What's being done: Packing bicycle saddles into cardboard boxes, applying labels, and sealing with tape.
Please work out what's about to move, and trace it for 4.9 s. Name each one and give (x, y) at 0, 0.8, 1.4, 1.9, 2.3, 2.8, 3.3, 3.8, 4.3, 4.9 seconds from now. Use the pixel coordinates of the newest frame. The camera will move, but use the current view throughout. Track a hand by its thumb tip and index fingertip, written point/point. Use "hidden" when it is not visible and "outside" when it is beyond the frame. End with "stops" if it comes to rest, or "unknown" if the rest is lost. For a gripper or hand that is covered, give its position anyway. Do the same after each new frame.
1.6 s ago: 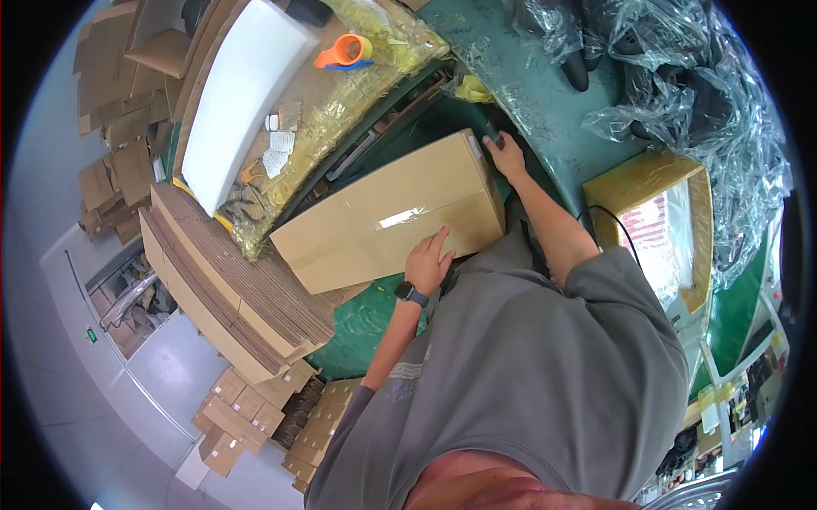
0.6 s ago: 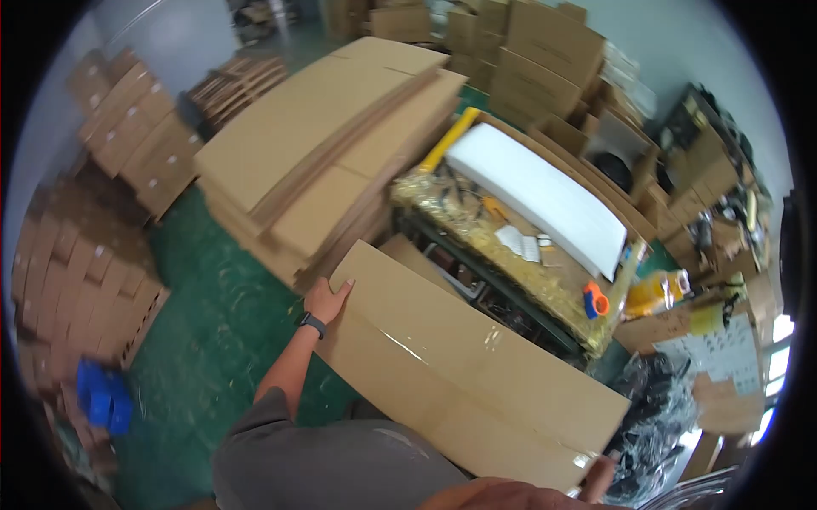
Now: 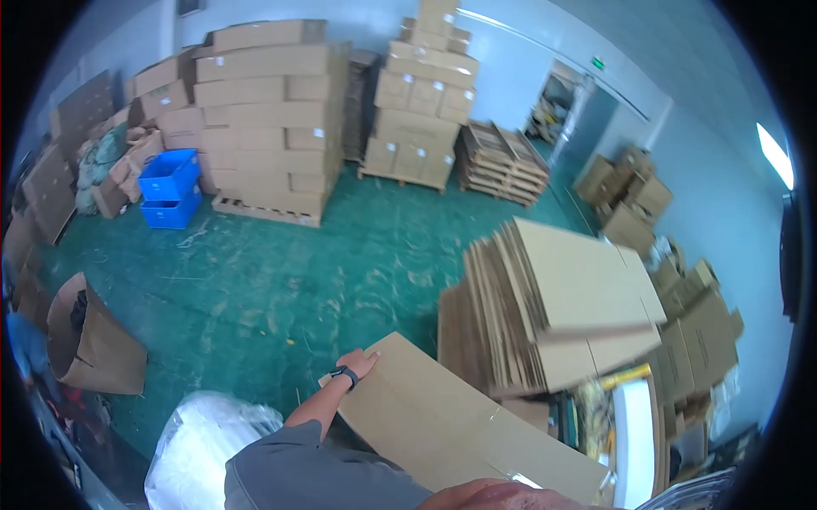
long sealed cardboard box: (460, 427) (307, 116) (279, 18) (245, 39) (241, 42) (236, 49) (252, 41) (252, 41) hidden hidden
left hand: (379, 351)/(359, 353) (287, 71)/(270, 68) (275, 26)/(255, 13) (233, 52)/(223, 48) (192, 55)/(197, 55) (195, 71)/(200, 69) (206, 86)/(207, 84) (251, 155)/(261, 151) (344, 204)/(362, 204) (542, 330)/(564, 307)
right hand: (619, 457)/(610, 442) (436, 133)/(424, 129) (334, 29)/(332, 31) (281, 41)/(295, 38) (292, 40)/(303, 40) (310, 42)/(319, 40) (249, 97)/(261, 89) (260, 213)/(273, 220) (241, 300)/(241, 309) (280, 409)/(278, 418)

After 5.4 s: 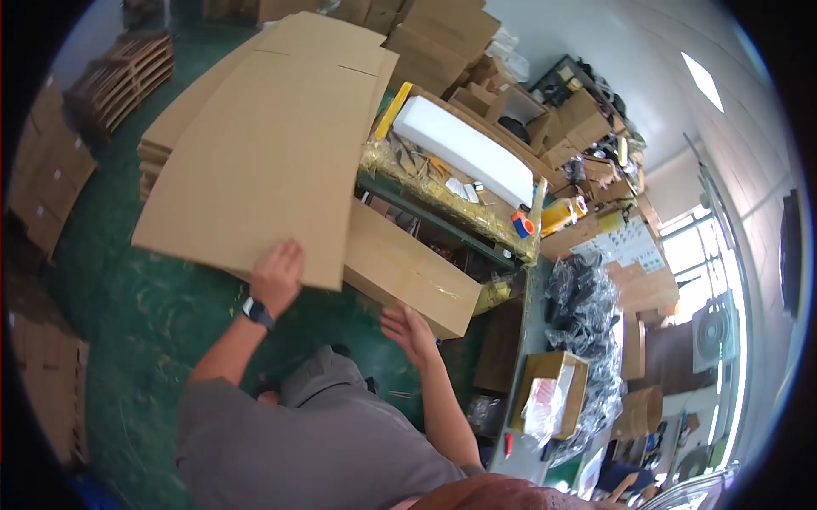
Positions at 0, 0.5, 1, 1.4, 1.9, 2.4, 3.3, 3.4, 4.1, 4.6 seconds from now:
long folding cardboard carton: (268, 159) (423, 217) (446, 246) (438, 284) (466, 307) (465, 271) (476, 269) (482, 268) (469, 275) (447, 276)
orange and blue tape dispenser: (522, 224) (522, 224) (522, 224) (522, 224) (522, 224) (522, 224) (522, 224) (522, 224) (519, 211) (464, 223)
left hand: (297, 268)/(304, 251) (432, 364)/(420, 348) (409, 366)/(387, 354) (446, 298)/(379, 315) (345, 333)/(334, 331) (352, 326)/(343, 289) (405, 286)/(404, 250) (417, 287)/(425, 257) (448, 278)/(441, 238) (453, 284)/(450, 244)
right hand: (409, 310)/(397, 305) (479, 328)/(460, 322) (571, 277)/(559, 269) (563, 301)/(549, 294) (551, 278)/(544, 271) (537, 241)/(536, 238) (501, 244)/(502, 231) (498, 270)/(498, 254) (519, 215)/(521, 209) (444, 216)/(446, 220)

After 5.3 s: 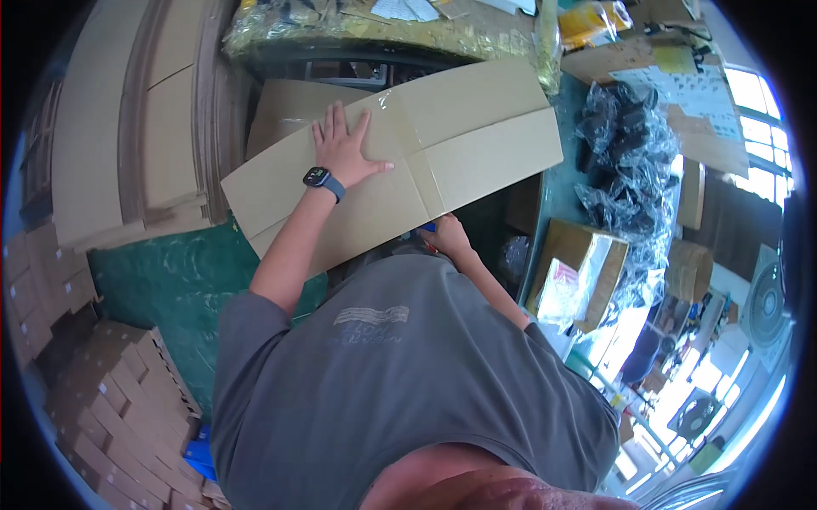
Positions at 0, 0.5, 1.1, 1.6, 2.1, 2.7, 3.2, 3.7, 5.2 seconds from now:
long folding cardboard carton: (402, 159) (399, 194) (371, 169) (390, 168) (424, 155) (428, 155) (401, 166) (413, 149) (447, 116)
orange and blue tape dispenser: (428, 232) (465, 257) (275, 235) (463, 130) (527, 112) (517, 55) (516, 33) stops
left hand: (385, 165)/(363, 111) (435, 263)/(430, 225) (247, 241)/(251, 236) (236, 222)/(234, 230) (434, 109)/(394, 102) (428, 119)/(386, 112) (354, 166)/(311, 150) (206, 264)/(213, 232) (571, 122)/(564, 90)
right hand: (423, 231)/(429, 216) (481, 276)/(473, 253) (296, 234)/(273, 228) (477, 146)/(453, 131) (542, 121)/(526, 109) (523, 69)/(519, 52) (516, 88)/(534, 73) (643, 170)/(637, 155) (566, 129)/(571, 141)

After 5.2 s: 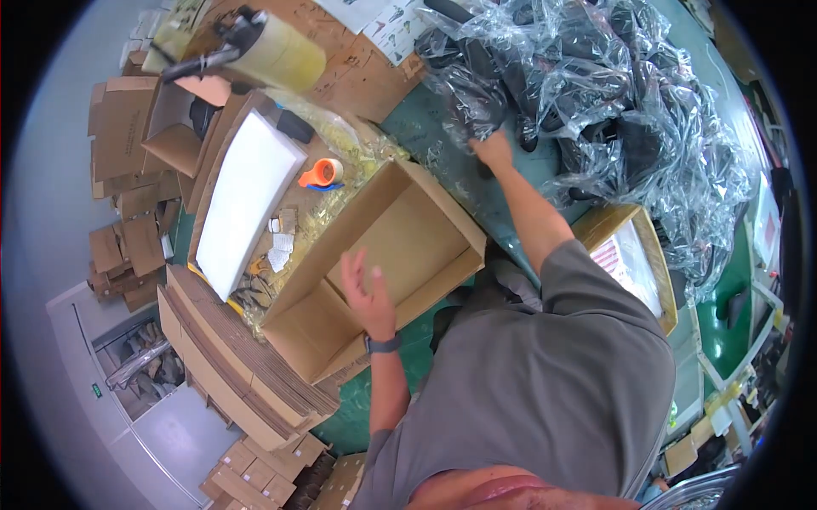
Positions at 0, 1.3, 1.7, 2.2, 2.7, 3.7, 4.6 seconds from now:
bagged black bicycle saddle: (475, 112) (344, 308) (337, 293) (329, 312) stops
bagged black bicycle saddle: hidden (387, 289) (361, 303) (352, 302) stops
bagged black bicycle saddle: hidden hidden hidden (457, 97) (427, 170) (368, 272) (367, 282)
bagged black bicycle saddle: hidden hidden hidden hidden hidden (436, 197) (379, 261)
left hand: (380, 272)/(347, 254) (363, 323)/(358, 324) (354, 317)/(342, 314) (361, 293)/(342, 280) (417, 213)/(435, 190) (392, 280)/(370, 283) (370, 275)/(352, 258)
right hand: (472, 142)/(495, 135) (393, 286)/(385, 274) (340, 311)/(334, 315) (431, 122)/(418, 108) (515, 190)/(481, 157) (467, 234)/(461, 207) (511, 112)/(548, 92)

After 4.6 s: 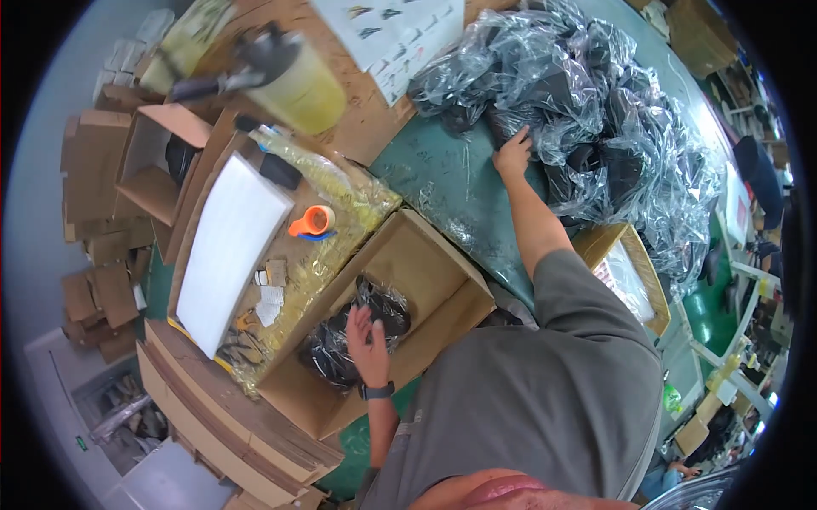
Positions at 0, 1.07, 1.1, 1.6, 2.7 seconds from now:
bagged black bicycle saddle: (513, 125) (389, 306) (396, 303) (396, 278) (398, 284)
bagged black bicycle saddle: hidden (518, 107) (520, 112) (433, 289) (415, 280)
left hand: (378, 323)/(356, 307) (409, 344)/(397, 332) (414, 338)/(405, 326) (414, 286)/(401, 290) (425, 281)/(407, 263)
right hand: (497, 147)/(533, 125) (515, 126)/(505, 126) (517, 143)/(501, 140) (416, 266)/(415, 261) (474, 91)/(481, 97)

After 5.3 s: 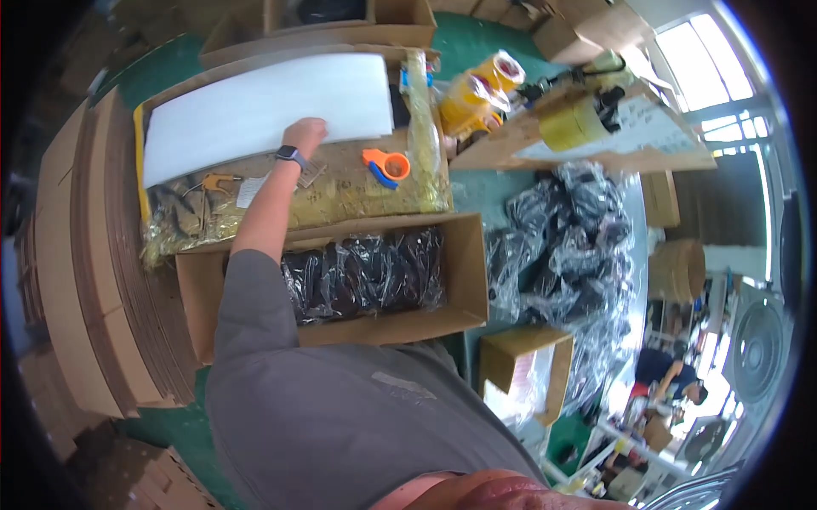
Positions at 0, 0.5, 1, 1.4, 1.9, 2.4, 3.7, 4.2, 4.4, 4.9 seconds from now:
white foam sheet: (262, 112) (279, 120) (338, 298) (384, 276) stops
bagged black bicycle saddle: (507, 265) (507, 265) (511, 253) (512, 244) (414, 299) (270, 305) (230, 286) stops
bagged black bicycle saddle: hidden hidden hidden (587, 297) (584, 296) (580, 308) (262, 285) stops
bagged black bicycle saddle: hidden hidden hidden hidden hidden hidden (588, 264) (526, 258) (449, 254) (305, 302)
bagged black bicycle saddle: hidden hidden hidden hidden hidden hidden (602, 302) (598, 285) (597, 283) (379, 272)
left hand: (324, 133)/(322, 130) (316, 144)/(312, 141) (394, 306)/(391, 304) (498, 293)/(489, 273) (411, 320)/(411, 306) (294, 340)/(283, 316) (451, 281)/(449, 246) (525, 282)/(518, 274) (443, 292)/(446, 278) (304, 281)/(309, 274)
right hand: (506, 402)/(508, 393) (445, 429)/(444, 419) (485, 282)/(514, 278) (489, 297)/(502, 273) (562, 304)/(576, 315) (590, 323)/(588, 314) (572, 265)/(588, 287) (584, 299)/(603, 306) (581, 294)/(586, 298) (409, 311)/(416, 268)

